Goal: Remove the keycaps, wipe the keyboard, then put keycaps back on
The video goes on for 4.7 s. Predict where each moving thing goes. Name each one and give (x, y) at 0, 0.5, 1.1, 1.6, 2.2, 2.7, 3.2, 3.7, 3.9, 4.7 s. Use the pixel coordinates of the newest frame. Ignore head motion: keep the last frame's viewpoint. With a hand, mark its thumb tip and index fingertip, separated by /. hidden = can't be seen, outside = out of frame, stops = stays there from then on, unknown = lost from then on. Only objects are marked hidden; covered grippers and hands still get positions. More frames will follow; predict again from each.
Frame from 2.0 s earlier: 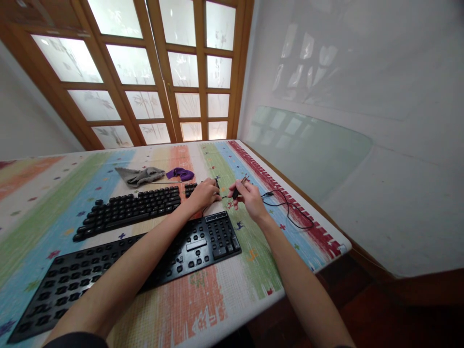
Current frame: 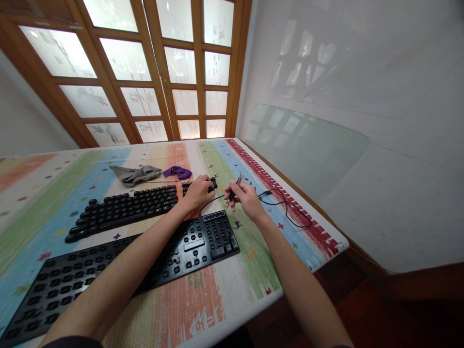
black keycap puller with metal prongs: (234, 190) (234, 191) (234, 191) (225, 202) (223, 222) (225, 218) (228, 213) (227, 213) (226, 214) (235, 226)
left hand: (212, 191)/(214, 191) (209, 193)/(208, 190) (207, 194)/(208, 188) (198, 201)/(200, 197) (217, 265)/(216, 253) (219, 255)/(215, 261) stops
right hand: (230, 182)/(227, 192) (231, 181)/(227, 191) (230, 181)/(227, 192) (222, 197)/(220, 206) (218, 215)/(225, 224) (221, 208)/(224, 219) (223, 206)/(225, 216) (223, 205)/(225, 216) (224, 204)/(224, 215) (226, 227)/(234, 231)

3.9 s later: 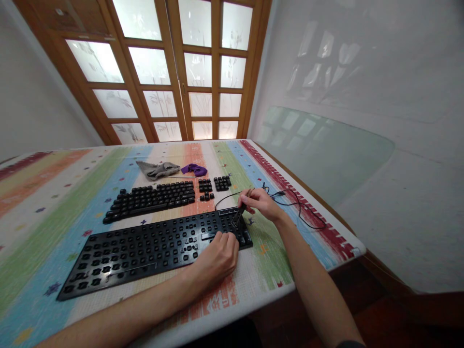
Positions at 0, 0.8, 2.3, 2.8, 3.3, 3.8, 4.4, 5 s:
black keycap puller with metal prongs: (242, 208) (250, 219) (257, 235) (239, 225) (245, 208) (239, 197) (247, 190) (250, 186)
small black keycap: hidden hidden hidden hidden (228, 230) (224, 211) (224, 200) (218, 195)
left hand: (233, 249)/(231, 250) (235, 247)/(231, 251) (235, 249)/(234, 248) (234, 249)/(234, 247) (235, 246)/(233, 227) (234, 216)/(228, 213) (238, 203)/(234, 199) (222, 198)/(224, 197)
right hand: (241, 198)/(240, 209) (242, 219)/(248, 225) (255, 237)/(252, 236) (229, 230)/(237, 235) (242, 200)/(242, 208) (240, 189)/(237, 196) (250, 186)/(246, 191) (253, 179)/(250, 185)

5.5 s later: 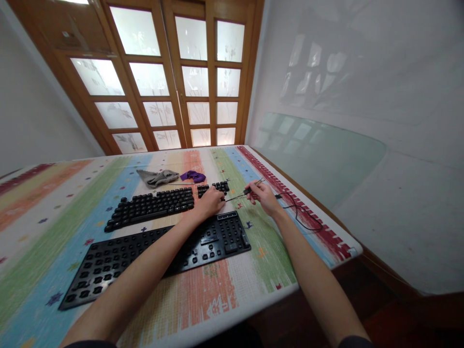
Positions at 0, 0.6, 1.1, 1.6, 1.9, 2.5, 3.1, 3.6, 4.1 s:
black keycap puller with metal prongs: (248, 190) (248, 191) (247, 192) (246, 194) (249, 194) (238, 237) (234, 249) (235, 249) hidden
left hand: (222, 202)/(224, 203) (224, 198)/(224, 200) (225, 196)/(225, 199) (224, 196)/(226, 196) (223, 202)/(224, 202) (231, 252)/(230, 248) (230, 252)/(227, 254) (230, 252)/(226, 253) (218, 234)/(221, 230)
right hand: (250, 184)/(247, 189) (249, 185)/(247, 191) (248, 186)/(246, 192) (246, 187)/(244, 194) (248, 184)/(245, 195) (232, 247)/(237, 243) (238, 249)/(239, 248) (237, 251)/(240, 248) (224, 234)/(216, 226)

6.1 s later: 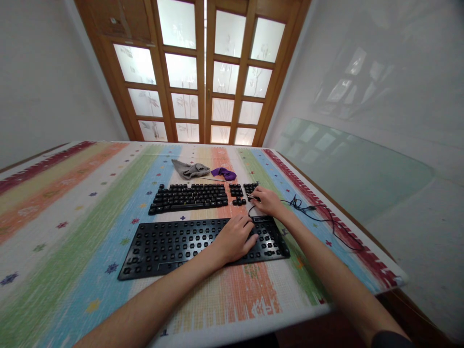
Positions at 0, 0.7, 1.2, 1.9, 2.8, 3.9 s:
black keycap puller with metal prongs: hidden hidden hidden (266, 194) (285, 217) (279, 240)
right hand: (252, 200)/(249, 200) (253, 201)/(249, 199) (254, 200)/(249, 200) (263, 200)/(262, 199) (271, 224)/(285, 232) (278, 243)/(285, 252)

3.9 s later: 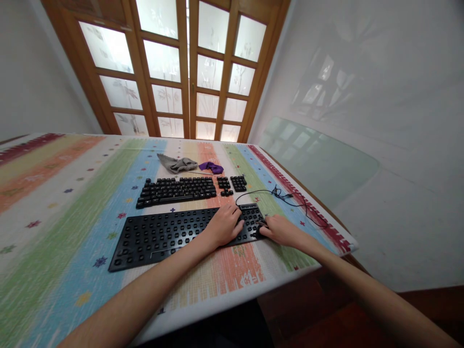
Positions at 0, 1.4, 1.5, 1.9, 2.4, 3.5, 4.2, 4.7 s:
black keycap puller with metal prongs: (262, 223) (263, 188) (260, 185) (256, 180) (254, 182) hidden (251, 207) (228, 222)
long black keycap: (262, 228) (256, 189) (253, 185) (248, 186) stops
left hand: (243, 222)/(241, 220) (243, 222)/(241, 220) (243, 222)/(241, 220) (243, 222)/(241, 220) (243, 222)/(241, 220) (243, 221)/(241, 220) (240, 215)/(240, 205) (229, 227)/(229, 225)
right hand: (262, 226)/(267, 233) (255, 191)/(259, 198) (253, 188)/(257, 194) (248, 186)/(254, 191) (248, 188)/(253, 191) (248, 182)/(251, 188) (247, 214)/(245, 217) (233, 226)/(228, 226)

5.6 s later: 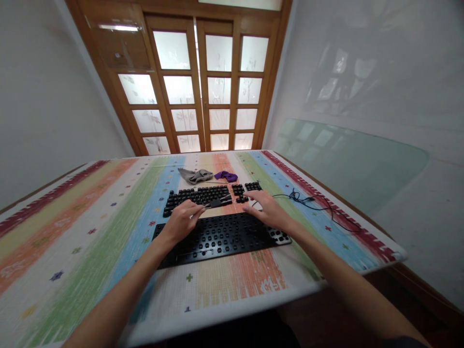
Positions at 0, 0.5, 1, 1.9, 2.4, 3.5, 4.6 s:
black keycap puller with metal prongs: (212, 205) (160, 183) (166, 187) stops
left hand: (204, 209)/(206, 213) (157, 192)/(157, 193) (162, 192)/(161, 194) (159, 209)/(157, 215) (163, 213)/(161, 224) (173, 222)/(166, 228) (172, 222)/(166, 229)
right hand: (244, 207)/(242, 197) (278, 191)/(277, 198) (275, 193)/(277, 201) (271, 199)/(275, 209) (267, 201)/(275, 214) stops

